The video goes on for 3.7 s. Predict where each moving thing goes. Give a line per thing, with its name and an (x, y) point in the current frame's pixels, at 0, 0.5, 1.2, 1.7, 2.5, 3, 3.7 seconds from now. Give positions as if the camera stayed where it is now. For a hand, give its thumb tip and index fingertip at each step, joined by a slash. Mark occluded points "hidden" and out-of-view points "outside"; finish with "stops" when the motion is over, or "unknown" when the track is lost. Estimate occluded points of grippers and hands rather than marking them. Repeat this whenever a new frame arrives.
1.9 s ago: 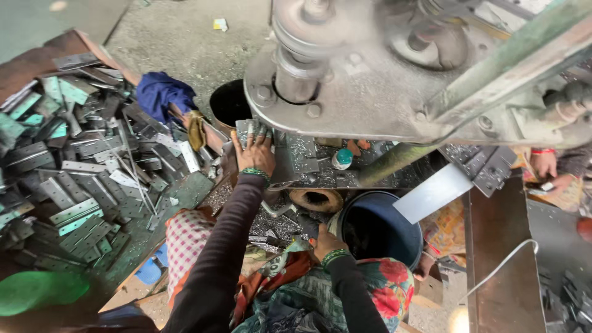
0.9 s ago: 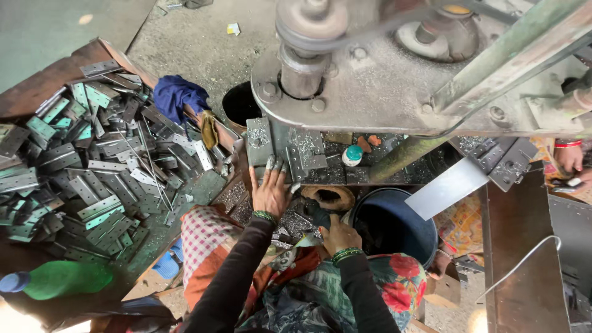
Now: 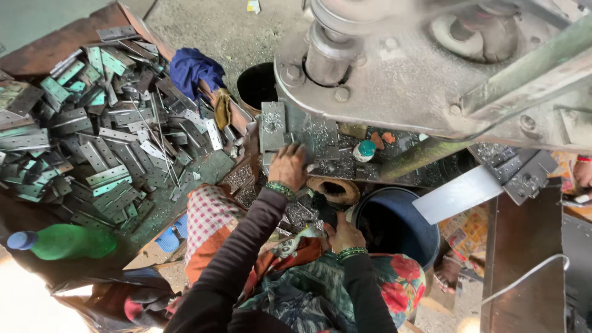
grey steel hinge: (304, 153) (296, 136) (295, 137) (296, 128) (294, 124) stops
left hand: (304, 168)/(301, 147) (299, 163)/(294, 140) (295, 168)/(293, 148) (294, 158)/(292, 138) (292, 153)/(292, 137) stops

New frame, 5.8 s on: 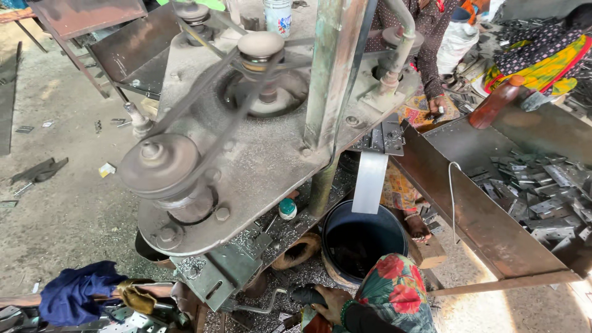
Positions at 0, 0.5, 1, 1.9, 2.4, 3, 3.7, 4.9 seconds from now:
metal lever with black grip: (306, 296) (306, 296) (308, 294) (312, 293) (314, 290) (311, 291) (309, 293) (296, 279)
grey steel hinge: hidden hidden hidden hidden hidden outside (193, 294) (227, 259)
right hand: (314, 307)/(315, 288) (313, 307)/(314, 289) (314, 306)/(316, 285) (315, 303)/(319, 282) (317, 300)/(320, 283) (315, 302)/(319, 283) (314, 305)/(317, 288) (313, 290)/(317, 273)

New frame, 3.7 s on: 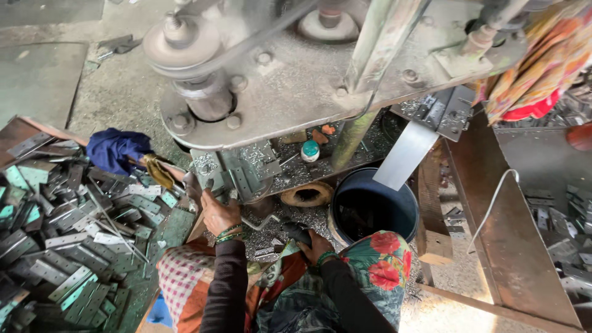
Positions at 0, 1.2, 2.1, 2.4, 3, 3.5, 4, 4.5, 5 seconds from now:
metal lever with black grip: (297, 232) (289, 215) (299, 231) (300, 222) (299, 226) (298, 224) (297, 226) (297, 225) (298, 231)
grey steel hinge: (193, 187) (232, 172) (229, 161) (231, 156) (227, 153) (234, 159) (255, 180) (249, 177) (232, 166)
left hand: (233, 197)/(210, 191) (247, 195)/(233, 179) (241, 186)/(231, 171) (237, 179)/(229, 163) (232, 168)/(225, 154) (248, 180)/(230, 164) (248, 191)/(244, 179) (253, 200)/(241, 181) (247, 189)/(235, 172)
right hand: (297, 243)/(306, 231) (298, 230)/(309, 218) (304, 243)/(309, 223) (307, 238)/(314, 222) (309, 241)/(313, 224) (303, 235)/(309, 219) (302, 238)/(310, 226) stops

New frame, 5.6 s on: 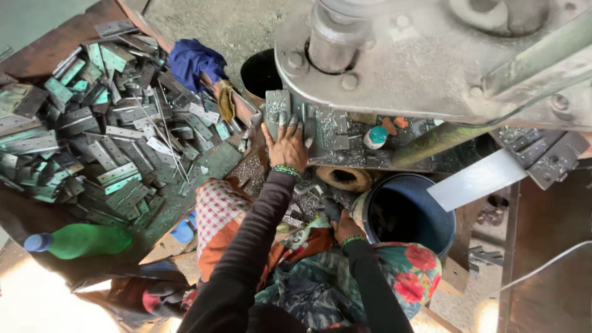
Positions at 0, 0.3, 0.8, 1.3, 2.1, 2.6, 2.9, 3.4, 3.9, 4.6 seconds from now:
grey steel hinge: (301, 117) (301, 111) (299, 112) (299, 105) hidden hidden hidden hidden hidden hidden
grey steel hinge: hidden hidden hidden hidden hidden hidden (149, 180) (300, 143) (304, 135) (303, 130)
left hand: (301, 142)/(298, 124) (301, 135)/(299, 118) (298, 135)/(298, 118) (300, 138)/(301, 127) (190, 177)/(173, 167) (138, 190)/(108, 181) (162, 178)/(145, 173) (278, 156)/(297, 147) (312, 161)/(300, 134) (301, 157)/(298, 136)
right hand: (330, 220)/(342, 208) (342, 223)/(352, 207) (343, 225)/(352, 212) (338, 221)/(350, 208) (337, 218)/(347, 206) (335, 217)/(345, 207) (334, 219)/(345, 208) (332, 221)/(342, 212) (335, 222)/(350, 210) (340, 216)/(353, 205)

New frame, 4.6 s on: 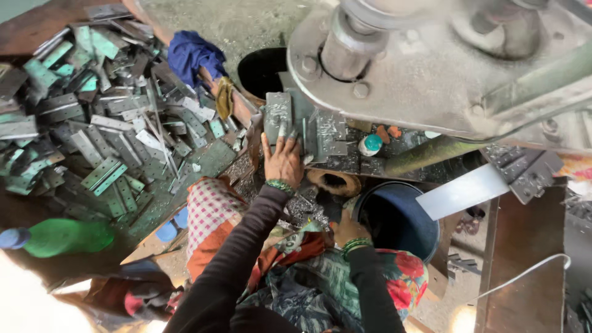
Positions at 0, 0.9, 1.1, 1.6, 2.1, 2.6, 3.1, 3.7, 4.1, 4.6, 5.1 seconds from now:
grey steel hinge: (302, 134) (301, 125) (301, 123) (299, 113) (300, 110) (311, 141) (311, 140) (302, 137) (300, 132) (302, 123) (300, 116)
left hand: (299, 161)/(297, 139) (300, 150)/(298, 131) (298, 150)/(296, 134) (300, 142)/(297, 123) (301, 131)/(301, 114) (303, 171)/(300, 145) (311, 148)/(306, 141) (307, 162)/(298, 139) (300, 158)/(299, 135) (301, 148)/(299, 130) (299, 146)/(300, 126)
right hand: (332, 221)/(345, 211) (328, 224)/(341, 212) (328, 227)/(339, 214) (325, 227)/(339, 214) (323, 228)/(337, 213) (331, 220)/(344, 210) (328, 222)/(341, 211) (334, 216)/(347, 210) (323, 227)/(335, 212) (324, 227)/(340, 210) (324, 227)/(335, 218)

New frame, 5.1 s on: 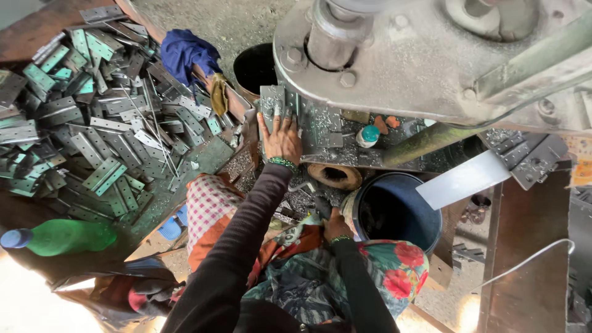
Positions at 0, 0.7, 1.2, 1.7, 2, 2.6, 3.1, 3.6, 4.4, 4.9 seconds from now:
grey steel hinge: (294, 108) (295, 104) (291, 130) hidden hidden hidden hidden hidden hidden hidden
grey-green steel hinge: hidden hidden hidden hidden hidden hidden (148, 190) (158, 173) (295, 137) (296, 123)
left hand: (294, 139)/(295, 118) (291, 134)/(294, 119) (292, 146)/(295, 126) (170, 195)/(155, 189) (136, 196)/(105, 188) (148, 196)/(136, 190) (160, 197)/(121, 189) (166, 168)/(156, 167) (296, 157)/(294, 136) (294, 148)/(293, 127)

